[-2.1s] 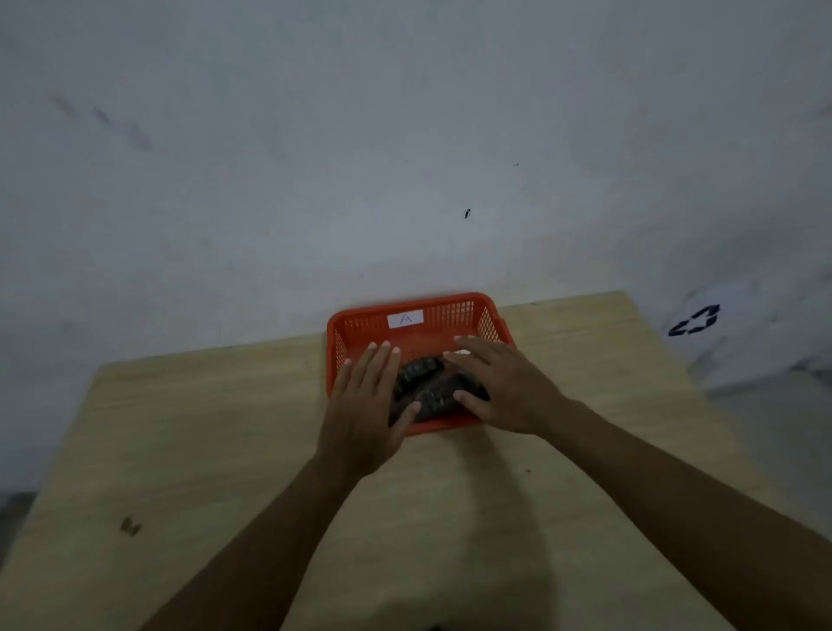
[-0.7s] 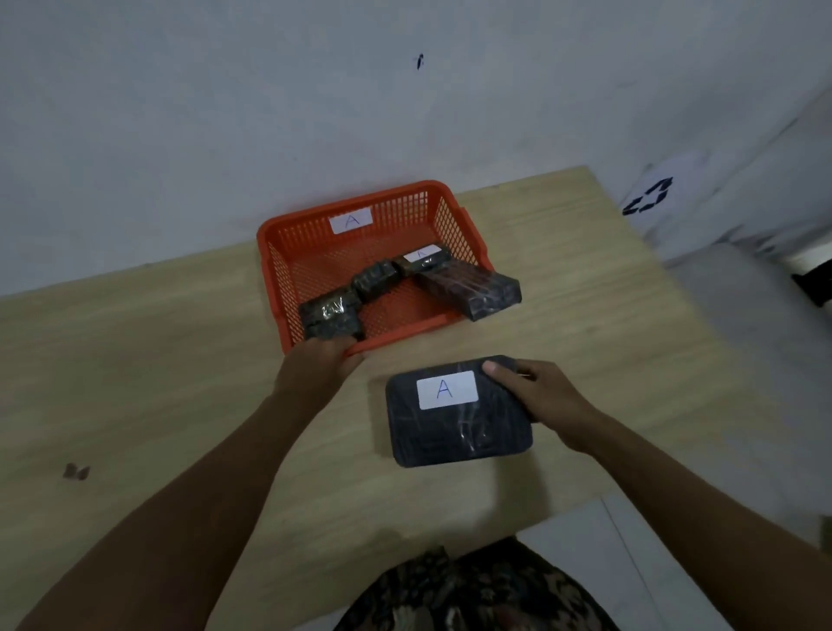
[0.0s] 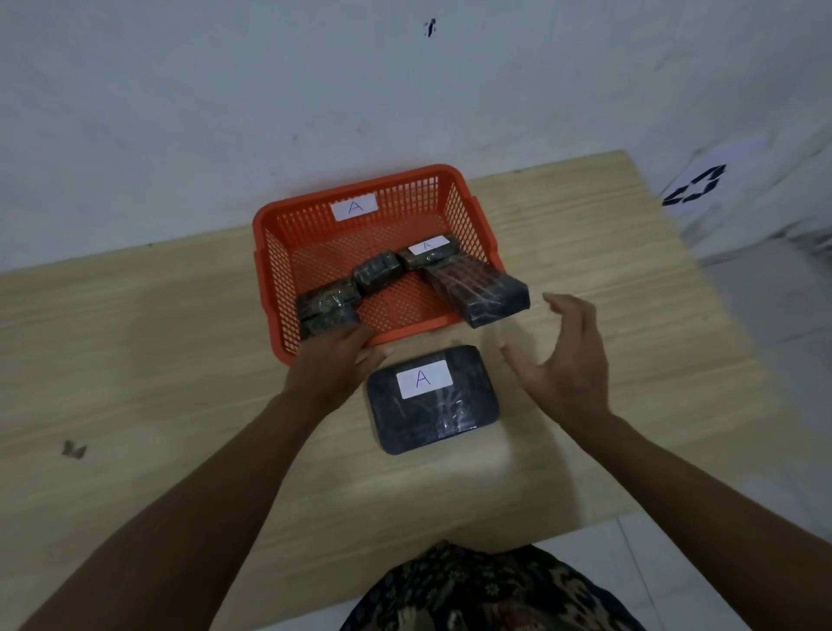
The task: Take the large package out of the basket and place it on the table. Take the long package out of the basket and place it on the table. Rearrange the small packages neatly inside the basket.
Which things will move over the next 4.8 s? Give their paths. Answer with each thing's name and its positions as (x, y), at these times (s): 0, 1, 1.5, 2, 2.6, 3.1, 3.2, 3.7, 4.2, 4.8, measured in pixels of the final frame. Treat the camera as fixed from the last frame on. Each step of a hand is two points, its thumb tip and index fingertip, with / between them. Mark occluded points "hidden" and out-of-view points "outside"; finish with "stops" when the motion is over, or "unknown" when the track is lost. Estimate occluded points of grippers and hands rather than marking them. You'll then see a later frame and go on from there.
long black package: (476, 286) (559, 249) (529, 294) (523, 281) stops
small short black package: (378, 271) (378, 271) (378, 271) (378, 271) (368, 275) (372, 239) (364, 232) (322, 244) (319, 251) (314, 257)
left hand: (385, 350)/(368, 336) (431, 330)/(409, 333) (430, 332)/(406, 338) (360, 282)/(353, 276) (271, 270)/(240, 247) (268, 274)/(260, 262) (268, 275)/(262, 266) (269, 279)/(264, 269) (269, 278)/(261, 268) (267, 276)/(274, 291)
right hand: (504, 339)/(547, 296) (631, 267)/(600, 282) (570, 319)/(578, 327) (454, 255)/(453, 235) (382, 285)/(360, 254) (367, 233)/(371, 223) (369, 217)/(355, 229) (320, 248)/(316, 214) (319, 251)/(329, 232) (311, 258)/(324, 235)

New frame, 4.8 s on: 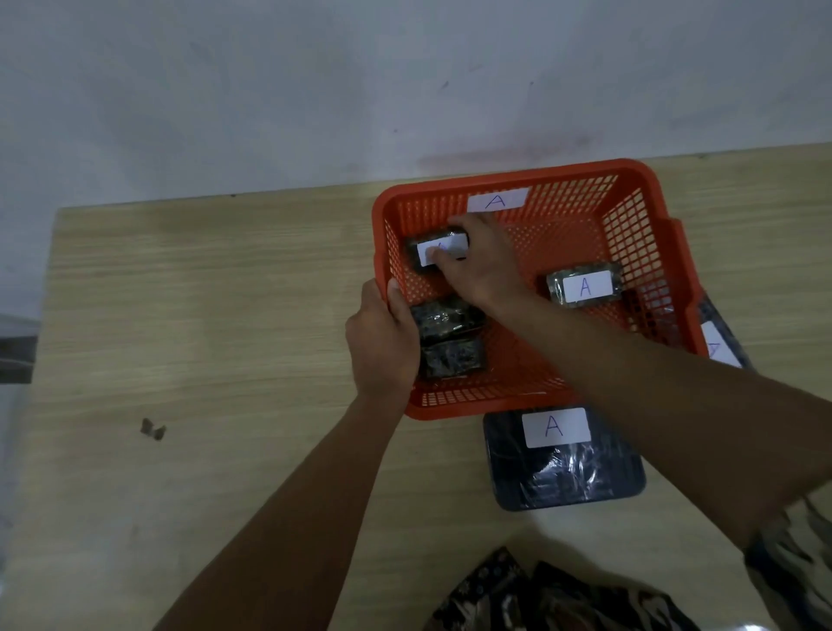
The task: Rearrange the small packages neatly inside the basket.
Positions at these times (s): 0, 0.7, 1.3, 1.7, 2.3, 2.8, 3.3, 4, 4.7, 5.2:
small shiny olive package: (446, 317) (446, 317) (448, 320) (472, 300) (484, 285) (450, 281) (441, 282) stops
small greenish wrapped package: (585, 285) (585, 285) (585, 285) (585, 285) (585, 285) (585, 285) (585, 285) (517, 249) (495, 241) (507, 236)
right hand: (433, 250)/(449, 220) (432, 242)/(439, 220) (465, 335)/(447, 304) (490, 285)/(468, 279) (502, 260)/(486, 287) (461, 307)/(470, 254) (512, 287)/(519, 243) (510, 268)/(509, 222) (498, 263)/(494, 218) (456, 363)/(449, 335)

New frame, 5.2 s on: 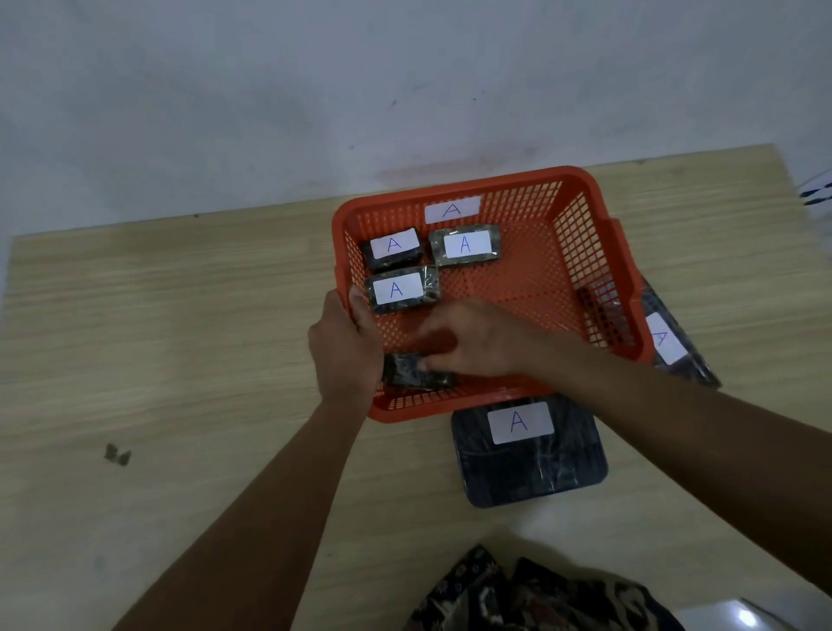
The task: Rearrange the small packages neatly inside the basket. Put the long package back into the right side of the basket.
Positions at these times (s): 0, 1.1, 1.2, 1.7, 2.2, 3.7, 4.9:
long black package: (670, 338) (670, 338) (670, 338) (670, 338) (670, 338) (691, 248) (575, 295)
small dark package with narrow label: (417, 371) (484, 281) (483, 274) (470, 272) stops
left hand: (351, 288)/(354, 309) (350, 289)/(355, 315) (349, 290)/(354, 315) (348, 291)/(352, 314) (400, 292)/(364, 254) (587, 386)/(540, 379) (549, 399)/(486, 393)
right hand: (420, 364)/(413, 339) (488, 301)/(492, 261) (488, 292)/(488, 256) (482, 292)/(477, 253) (528, 284)/(531, 247) (722, 259)/(736, 217) (586, 309)/(580, 281)

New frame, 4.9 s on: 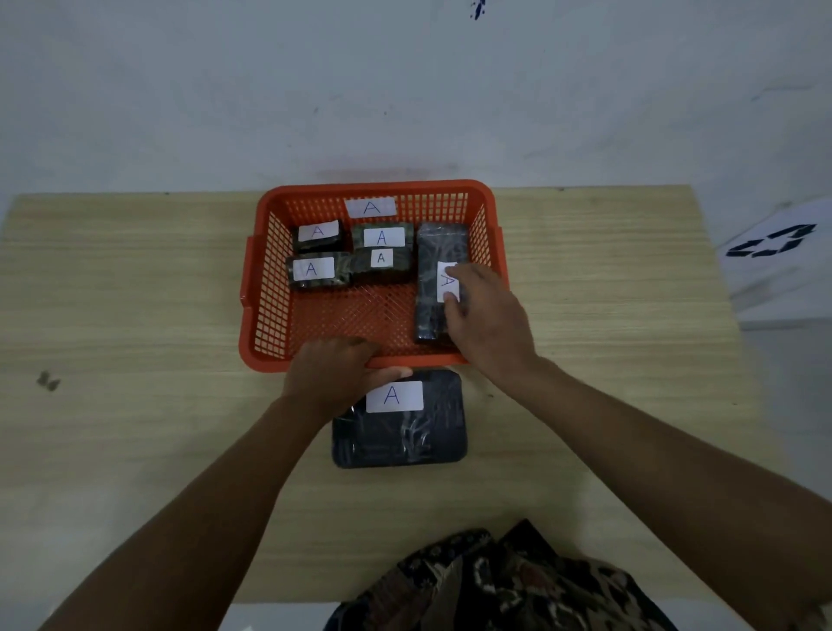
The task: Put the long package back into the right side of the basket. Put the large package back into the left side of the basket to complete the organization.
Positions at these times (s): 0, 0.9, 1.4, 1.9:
large flat black package: (399, 418) (427, 434) (383, 366) (354, 312)
left hand: (406, 369)/(366, 364) (394, 442)/(368, 428) (333, 371)/(321, 330) (327, 312)/(311, 303)
right hand: (449, 294)/(449, 270) (506, 309)/(492, 316) (505, 310)/(494, 316) (507, 301)/(488, 316)

